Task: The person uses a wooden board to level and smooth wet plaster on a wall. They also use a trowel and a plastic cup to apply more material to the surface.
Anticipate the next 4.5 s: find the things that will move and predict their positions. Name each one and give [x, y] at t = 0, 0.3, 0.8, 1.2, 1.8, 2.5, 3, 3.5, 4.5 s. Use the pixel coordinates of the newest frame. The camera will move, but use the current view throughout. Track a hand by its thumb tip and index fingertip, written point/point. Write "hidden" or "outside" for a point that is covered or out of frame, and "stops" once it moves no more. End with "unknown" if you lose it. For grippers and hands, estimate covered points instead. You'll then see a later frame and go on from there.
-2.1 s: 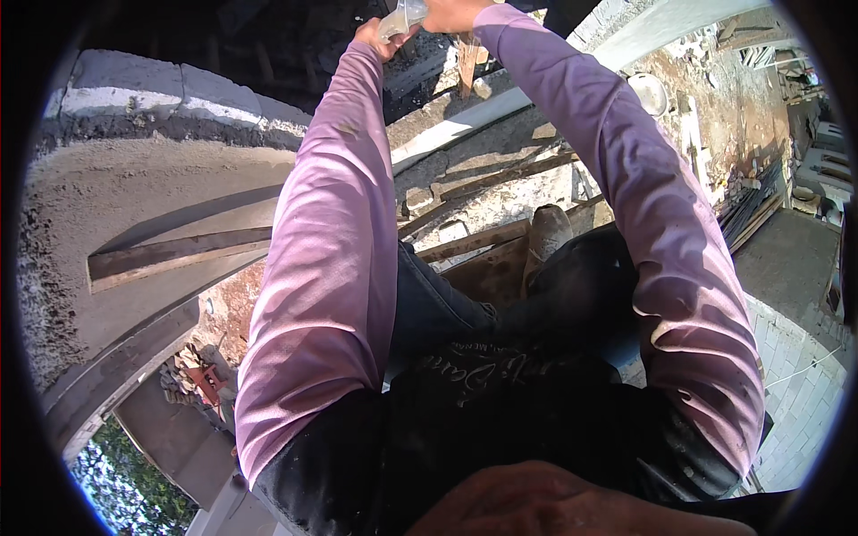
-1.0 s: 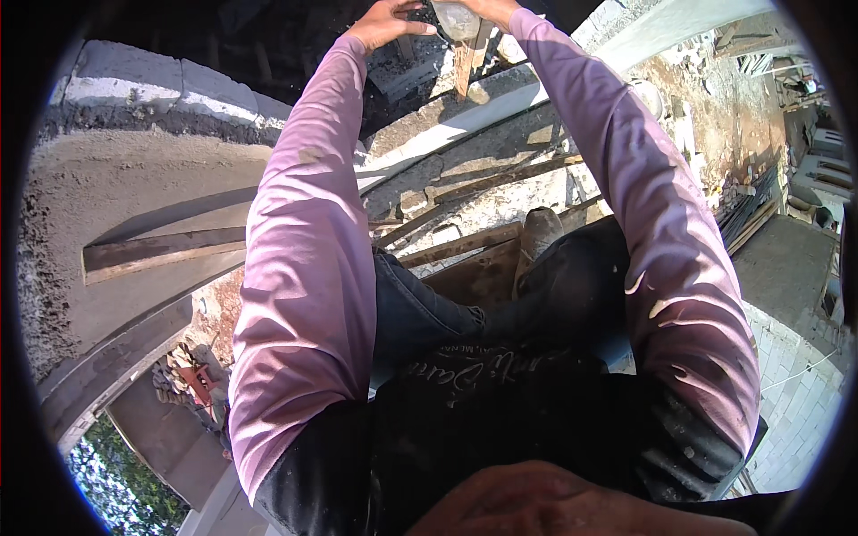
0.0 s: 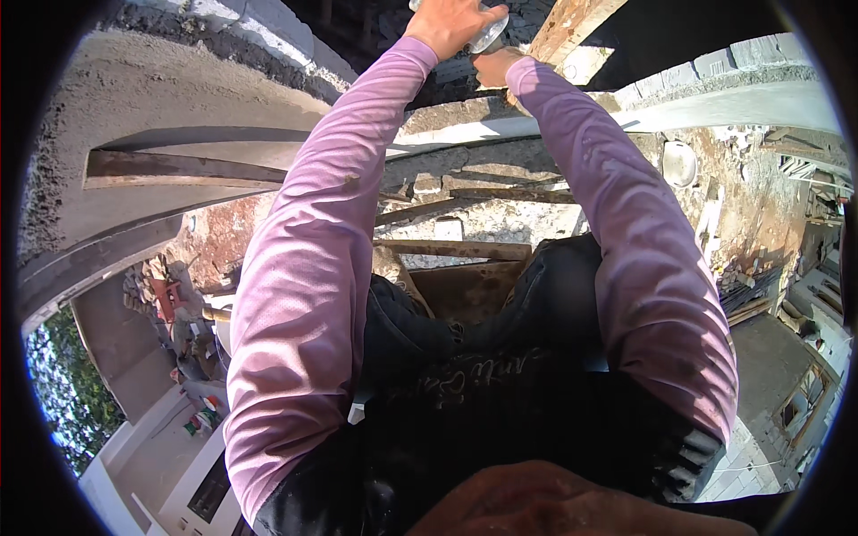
clear plastic cup: [488, 31] [461, 24] [412, 15] [227, 265] [249, 317] [266, 324] hidden hidden [463, 83]
left hand: [499, 18]/[515, 4] outside [438, 32]/[384, 16] [248, 261]/[204, 274] [253, 323]/[239, 314] [265, 304]/[257, 299] [255, 281]/[245, 280] [213, 263]/[182, 269] [460, 100]/[486, 59]
right hand: [499, 66]/[494, 56] outside [512, 91]/[506, 73] [524, 88]/[514, 80] [523, 100]/[513, 91] [518, 118]/[509, 110] [502, 126]/[501, 118] [449, 124]/[449, 122] [492, 107]/[486, 94]

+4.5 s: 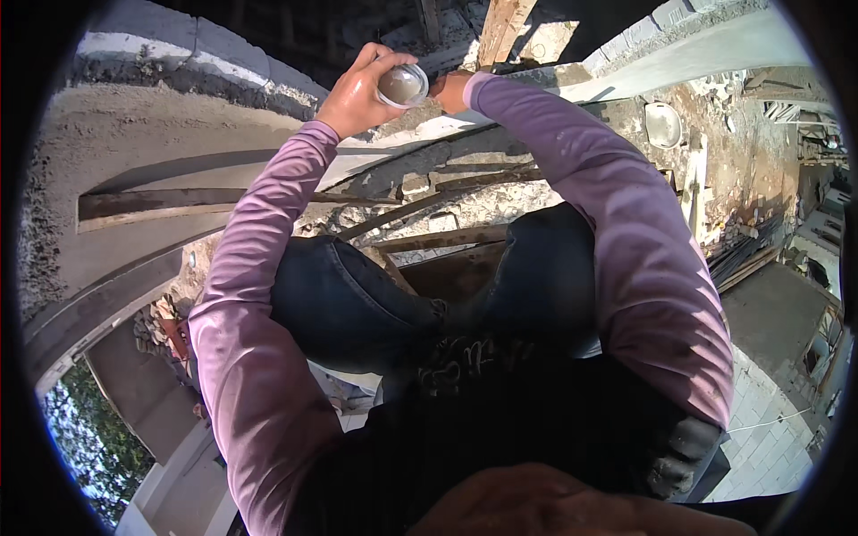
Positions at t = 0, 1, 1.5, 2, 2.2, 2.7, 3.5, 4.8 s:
clear plastic cup: [401, 86] [365, 85] [388, 69] [413, 84] [416, 80] [397, 53] [398, 89] hidden
left hand: [403, 103]/[417, 59] [385, 87]/[350, 57] [402, 73]/[383, 35] [397, 103]/[423, 69] [395, 97]/[413, 62] [424, 76]/[399, 20] [406, 111]/[406, 61] [223, 337]/[221, 345]
right hand: [445, 103]/[437, 93] [392, 13]/[392, 30] [401, 33]/[419, 44] [409, 49]/[414, 59] [403, 50]/[406, 59] [474, 82]/[473, 65] [605, 188]/[607, 184] [458, 147]/[458, 139]

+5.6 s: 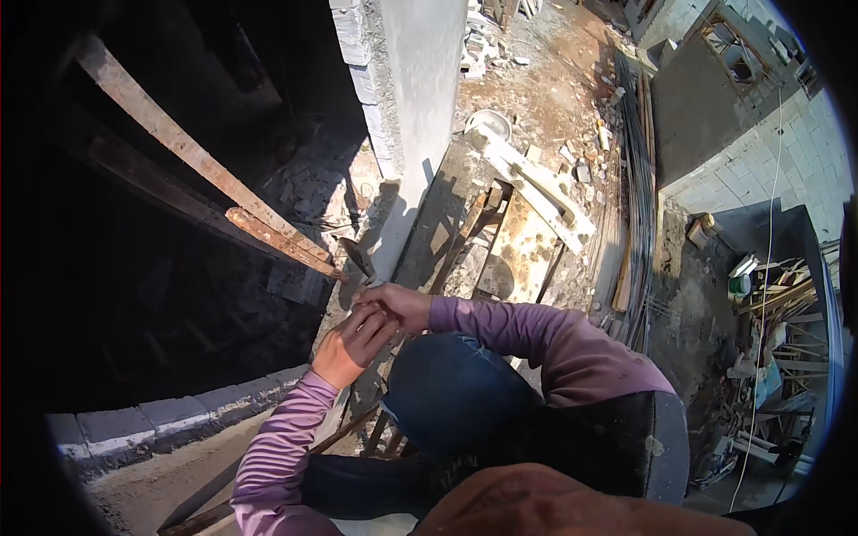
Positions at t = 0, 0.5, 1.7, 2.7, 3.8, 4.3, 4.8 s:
metal trowel with wooden handle: [362, 265] [557, 188] [396, 297] [352, 348] [360, 324] [323, 322] [335, 317]
long white plastering float: hidden [441, 336] [339, 373] [309, 395] [285, 385] [269, 366] [255, 354]
left hand: [375, 338]/[393, 319] [422, 348]/[430, 326] [325, 362]/[324, 373] [304, 400]/[292, 390] [289, 391]/[290, 369] [277, 379]/[279, 367] [266, 369]/[273, 352]
right hand: [357, 294]/[358, 306] [556, 202]/[562, 191] [404, 317]/[410, 307] [363, 357]/[360, 347] [384, 341]/[378, 330] [352, 323]/[334, 309] [371, 307]/[360, 298]

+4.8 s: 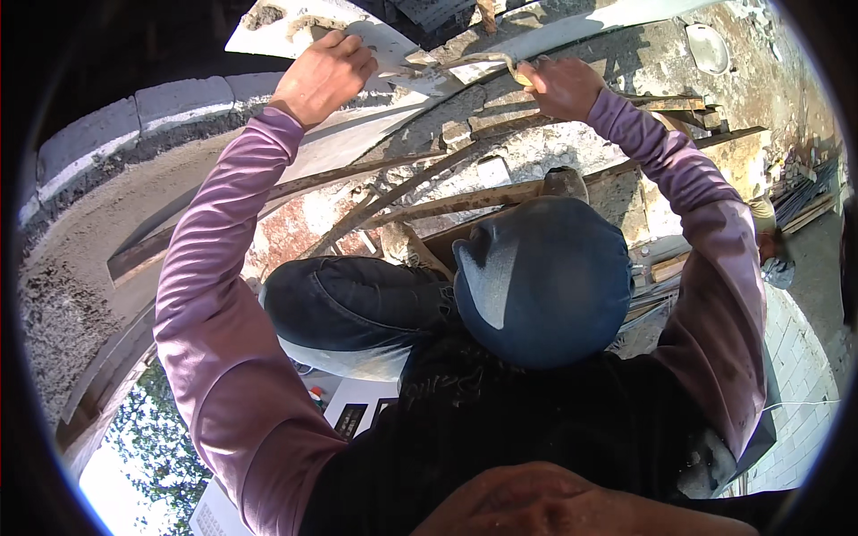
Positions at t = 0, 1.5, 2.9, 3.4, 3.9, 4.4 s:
metal trowel with wooden handle: [480, 60] outside [509, 3] [536, 43] [503, 54] [485, 55]
long white plastering float: [343, 47] [401, 68] [415, 67] [374, 76] [380, 76] [382, 81]
left hand: [348, 71]/[372, 55] [392, 83]/[388, 82] [406, 78]/[422, 68] [362, 77]/[379, 58] [366, 80]/[381, 57] [361, 87]/[358, 59]
right hand: [533, 84]/[527, 65] [516, 32]/[497, 3] [535, 52]/[532, 18] [549, 107]/[551, 73] [511, 99]/[515, 65] [497, 107]/[498, 77]

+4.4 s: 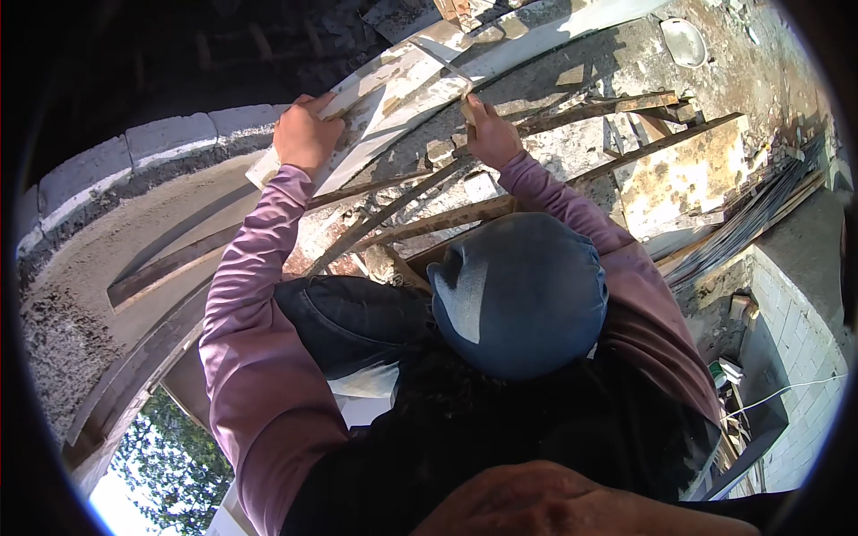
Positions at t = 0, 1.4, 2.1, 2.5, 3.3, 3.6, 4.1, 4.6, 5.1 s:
metal trowel with wooden handle: [456, 74] [483, 77] [500, 75] [426, 129] [498, 83] [525, 88] [407, 141] [282, 223] [320, 216]
long white plastering float: [355, 107] [349, 102] [367, 131] [369, 135] [361, 163] [367, 168] [349, 313] [356, 313] [352, 321]
left hand: [336, 114]/[332, 88] [334, 112]/[354, 85] [350, 131]/[348, 117] [359, 120]/[351, 122] [344, 154]/[333, 145] [355, 197]/[345, 179] [364, 343]/[350, 341] [374, 345]/[366, 348] [316, 332]/[309, 331]
right hand: [470, 124]/[469, 95] [512, 120]/[498, 90] [520, 124]/[516, 97] [473, 160]/[454, 137] [516, 120]/[512, 97] [542, 117]/[538, 109] [516, 145]/[496, 132] [304, 216]/[295, 203] [344, 206]/[329, 196]

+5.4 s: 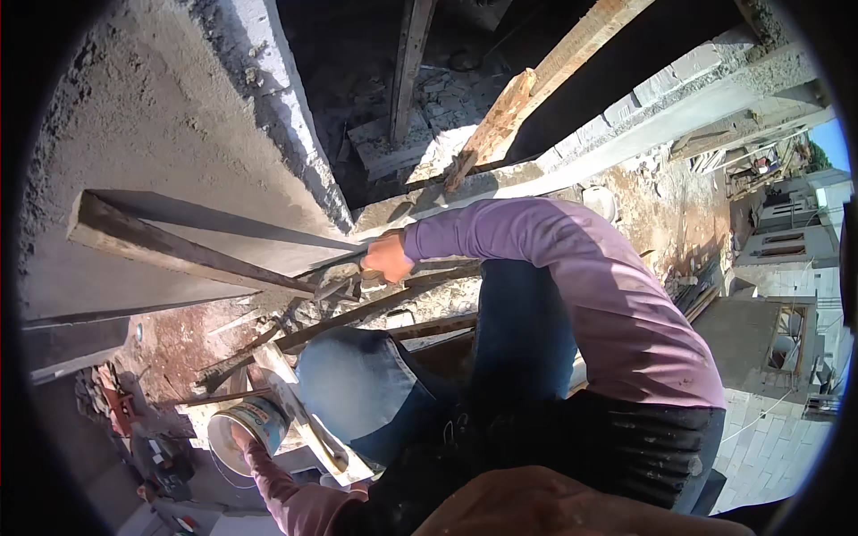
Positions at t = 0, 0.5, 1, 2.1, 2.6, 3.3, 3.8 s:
clear plastic cup: [247, 407] [272, 360] [315, 290] [251, 345] [225, 464] hidden hidden
metal trowel with wooden handle: [342, 267] [373, 265] [399, 276] hidden [329, 344] [228, 421] [245, 420]
left hand: [234, 392]/[225, 389] [230, 373]/[225, 362] [304, 281]/[313, 261] [241, 344]/[230, 330] [216, 471]/[208, 466] [205, 458]/[195, 455] [176, 398]/[164, 385]
right hand: [387, 275]/[383, 266] [372, 275]/[379, 278] [370, 249]/[361, 254] [420, 245]/[416, 229] [354, 305]/[338, 299] [231, 410]/[215, 404] [486, 123]/[484, 107]

